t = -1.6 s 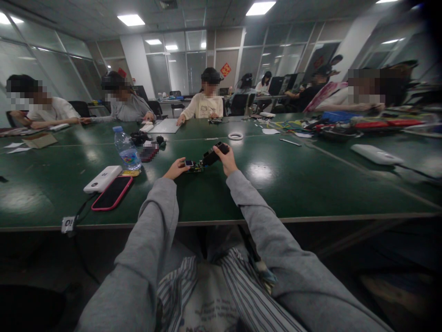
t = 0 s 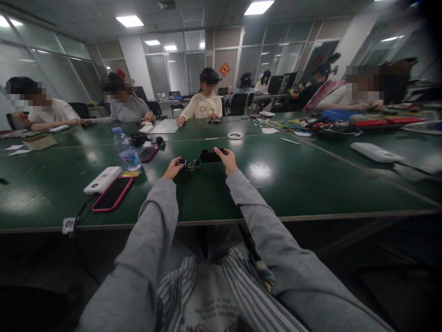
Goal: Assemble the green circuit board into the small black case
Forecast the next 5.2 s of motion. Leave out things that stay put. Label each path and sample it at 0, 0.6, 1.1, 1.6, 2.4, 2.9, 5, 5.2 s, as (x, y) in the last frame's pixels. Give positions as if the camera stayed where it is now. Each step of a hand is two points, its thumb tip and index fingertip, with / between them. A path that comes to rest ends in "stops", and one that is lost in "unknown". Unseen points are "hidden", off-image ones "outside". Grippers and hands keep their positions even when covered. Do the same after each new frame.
small black case: (213, 156) (211, 161) (209, 160) (206, 153) (209, 161) (211, 160) (358, 172) (358, 172)
left hand: (183, 166)/(182, 157) (186, 166)/(184, 156) (190, 171)/(186, 158) (191, 172)/(186, 157) (188, 171)/(183, 157) (188, 171)/(182, 157) (183, 160)/(185, 155) (182, 157)/(186, 157)
right hand: (215, 149)/(221, 149) (213, 158)/(217, 157) (206, 164)/(211, 156) (208, 157)/(211, 150) (212, 156)/(214, 158) (210, 159)/(216, 156) (195, 171)/(189, 163) (196, 170)/(191, 163)

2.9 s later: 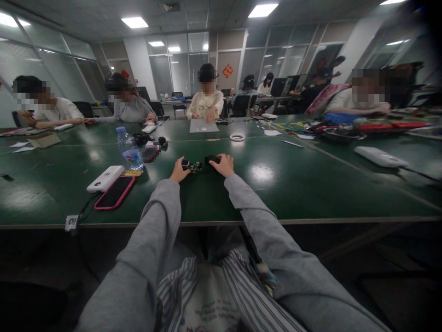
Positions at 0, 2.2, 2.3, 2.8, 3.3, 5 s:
small black case: (213, 161) (362, 176) stops
left hand: (189, 171)/(184, 158) (185, 160)/(187, 156) (184, 157)/(188, 158) (183, 158)/(187, 159) (184, 158)/(187, 159) (187, 163)/(189, 162)
right hand: (212, 160)/(218, 157) (197, 172)/(191, 163) (198, 171)/(193, 163) (199, 166)/(200, 162) (205, 161)/(204, 162) unknown

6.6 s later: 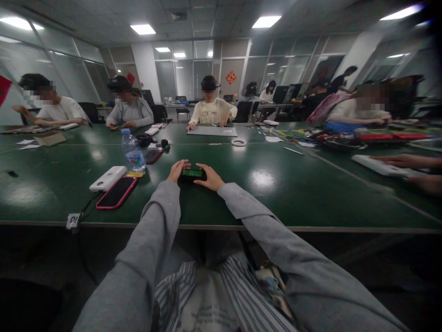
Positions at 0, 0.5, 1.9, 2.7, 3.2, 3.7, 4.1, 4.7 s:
small black case: (193, 176) (193, 175) (200, 166) (194, 166) (195, 165) stops
left hand: (184, 159)/(188, 161) (187, 161)/(189, 162) (202, 172)/(202, 167) (201, 170)/(198, 164) (200, 169)/(197, 167) (200, 168)/(198, 168) (200, 170)/(199, 167) (199, 172)/(197, 168)
right hand: (195, 183)/(196, 166) (197, 179)/(200, 171) (208, 162)/(204, 167) (203, 164)/(204, 169) (200, 166)/(201, 167) (198, 173)/(201, 166) stops

